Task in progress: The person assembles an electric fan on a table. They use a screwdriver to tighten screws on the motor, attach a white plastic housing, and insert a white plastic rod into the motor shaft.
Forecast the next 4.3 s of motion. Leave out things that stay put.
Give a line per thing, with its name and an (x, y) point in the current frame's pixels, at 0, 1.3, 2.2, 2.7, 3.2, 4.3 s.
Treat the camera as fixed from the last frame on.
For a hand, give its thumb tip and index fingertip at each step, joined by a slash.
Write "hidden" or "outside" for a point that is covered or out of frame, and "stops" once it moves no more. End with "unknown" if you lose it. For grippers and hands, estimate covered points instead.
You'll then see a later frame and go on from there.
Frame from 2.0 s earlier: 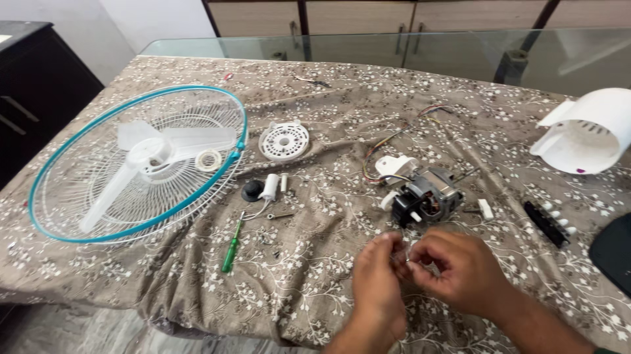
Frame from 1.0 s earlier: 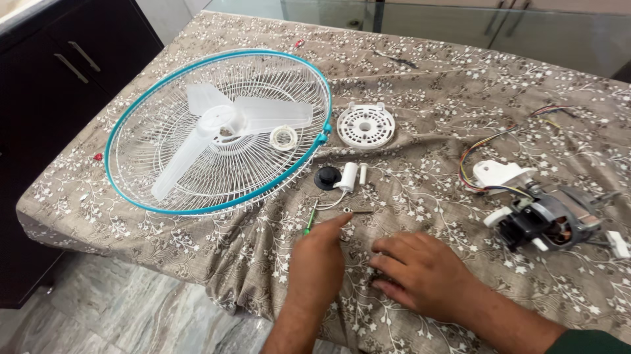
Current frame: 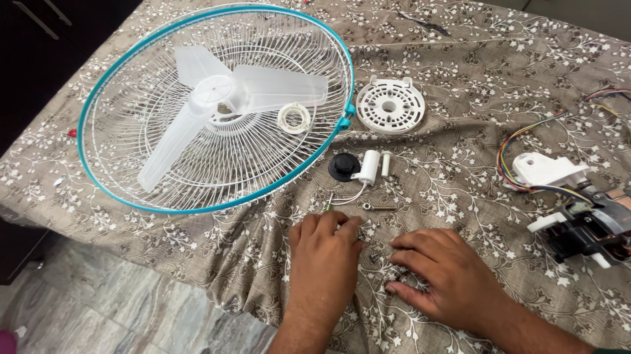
fan motor with wires: (595, 226) (595, 226) (595, 226) (595, 226) (595, 226) (615, 233)
left hand: (361, 248)/(356, 222) (341, 235)/(336, 231) (341, 249)/(336, 245) (372, 252)/(379, 236) (546, 263)/(547, 261) (604, 282)/(585, 238)
right hand: (390, 289)/(396, 261) (391, 284)/(396, 256) (384, 250)/(387, 242) (510, 305)/(480, 284) outside outside

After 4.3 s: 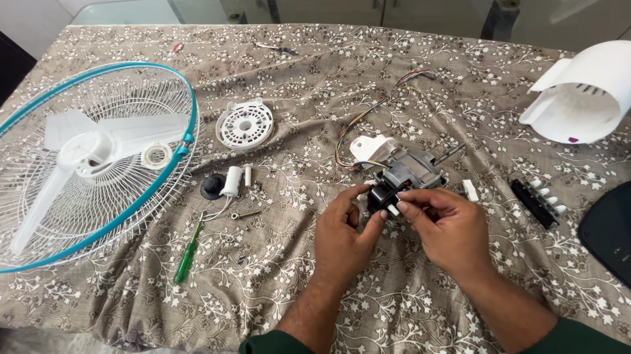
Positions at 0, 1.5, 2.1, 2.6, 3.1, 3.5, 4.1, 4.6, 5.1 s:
green screwdriver: (187, 256) (187, 256) (187, 256) (187, 256) (187, 256) (187, 256) (187, 256) (191, 242) (247, 206)
left hand: (383, 216)/(366, 187) (341, 228)/(365, 224) (380, 247)/(376, 231) (357, 211)/(357, 186) (364, 222)/(357, 187) (361, 223)/(358, 191) (308, 219)/(310, 201) (199, 248)/(184, 237) (246, 214)/(256, 214)
right hand: (403, 206)/(402, 196) (407, 262)/(407, 249) (393, 270)/(389, 256) (390, 231)/(392, 222) (386, 225)/(391, 224) (388, 226)/(393, 224) (389, 248)/(394, 244) (386, 254)/(389, 248) (412, 223)/(414, 211)

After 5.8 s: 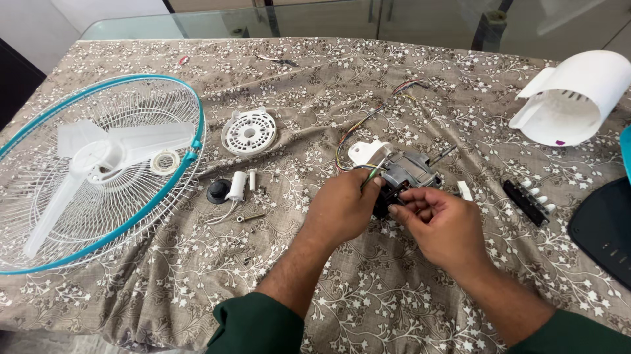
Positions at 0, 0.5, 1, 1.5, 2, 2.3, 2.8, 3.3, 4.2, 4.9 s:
green screwdriver: (373, 176) (381, 179) (375, 190) (377, 194) (357, 228) (343, 242) (243, 228) (300, 229) (415, 245) (419, 244)
left hand: (377, 181)/(373, 191) (387, 184)/(377, 190) (387, 211)/(386, 193) (388, 206)/(382, 189) (374, 231)/(371, 235) (362, 244)/(359, 258) (254, 231)/(244, 234) (287, 221)/(304, 221) (373, 230)/(358, 183) (381, 229)/(360, 181)
right hand: (395, 211)/(402, 199) (394, 210)/(402, 200) (399, 203)/(404, 201) (406, 203)/(412, 204) (390, 254)/(392, 247) (373, 266)/(373, 239) (387, 247)/(398, 206) (388, 247)/(394, 240) (414, 253)/(409, 232) (418, 255)/(416, 227)

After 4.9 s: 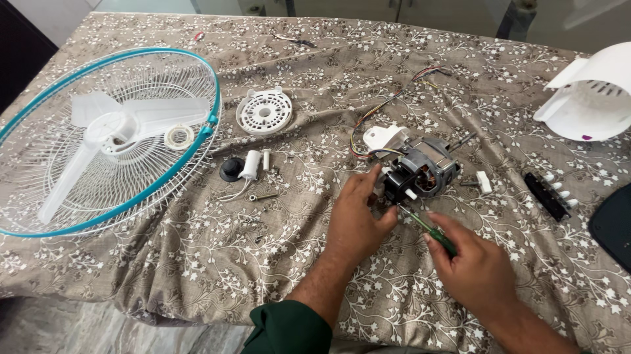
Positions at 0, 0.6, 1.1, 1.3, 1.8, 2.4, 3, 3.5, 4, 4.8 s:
green screwdriver: (432, 230) (428, 229) (418, 220) (425, 227) (422, 221) (415, 219) (429, 224) (428, 223) (415, 219) (432, 228)
right hand: (430, 241)/(429, 214) (423, 237)/(439, 234) (423, 228)/(430, 235) (424, 238)/(434, 237) (423, 232)/(429, 229) (426, 226)/(417, 237) (431, 237)/(439, 236) (425, 231)/(434, 227) (425, 232)/(421, 231) (430, 236)/(431, 224)

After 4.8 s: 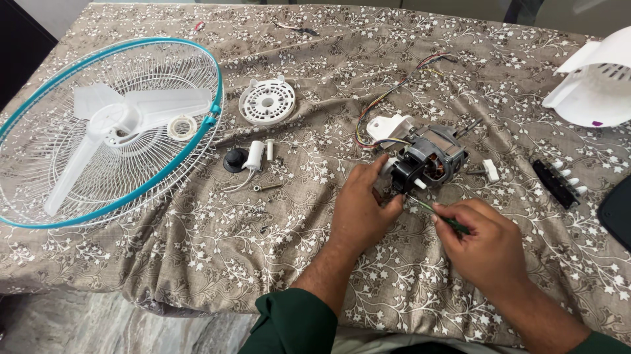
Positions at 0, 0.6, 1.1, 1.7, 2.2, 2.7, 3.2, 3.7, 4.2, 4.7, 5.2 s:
green screwdriver: (440, 215) (432, 213) (425, 208) (426, 217) (434, 215) (436, 214) (433, 211) (422, 210) (403, 233) (253, 219) (195, 208)
left hand: (401, 203)/(383, 154) (397, 203)/(384, 157) (403, 201)/(385, 156) (401, 200)/(383, 155) (402, 200)/(383, 154) (401, 199)/(383, 155) (401, 199)/(384, 156) (401, 201)/(384, 158) (385, 230)/(392, 208) (243, 239)/(240, 233) (190, 220)/(183, 219)
right hand: (438, 224)/(439, 211) (429, 216)/(432, 210) (431, 211)/(429, 214) (433, 213)/(419, 221) (434, 222)/(436, 212) (433, 220)/(438, 210) (431, 218)/(436, 220) (433, 216)/(423, 220) (410, 254)/(397, 230) (333, 260)/(335, 222) (302, 269)/(289, 223)

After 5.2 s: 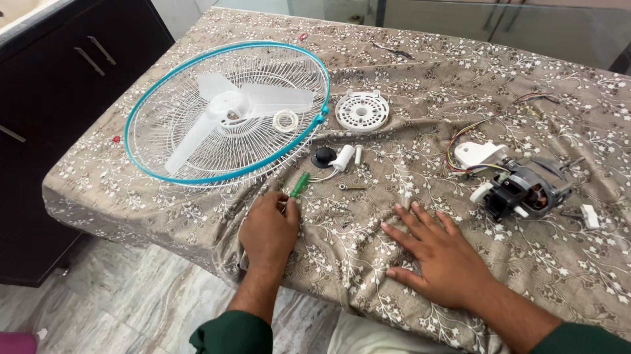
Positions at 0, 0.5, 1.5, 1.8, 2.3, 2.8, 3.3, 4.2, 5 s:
fan motor with wires: (525, 190) (525, 190) (527, 191) (524, 191) (528, 197) (532, 196) (526, 196) (534, 199) (532, 189)
small white plastic rod: (590, 216) (590, 216) (590, 216) (596, 223) (601, 241) (618, 218) (609, 220) outside outside
left hand: (292, 201)/(284, 199) (294, 201)/(279, 192) (531, 229)/(498, 171) (529, 219)/(497, 181) (546, 250)/(501, 215) (547, 238)/(511, 221) (509, 193)/(485, 199) (514, 193)/(493, 175) (606, 277)/(625, 267)
right hand: (389, 271)/(385, 224) (390, 271)/(388, 224) (585, 244)/(604, 216) (596, 246)/(614, 234) (599, 242)/(629, 254) (607, 244)/outside (593, 245)/(616, 234) (585, 248)/(610, 230) (625, 234)/(610, 208)

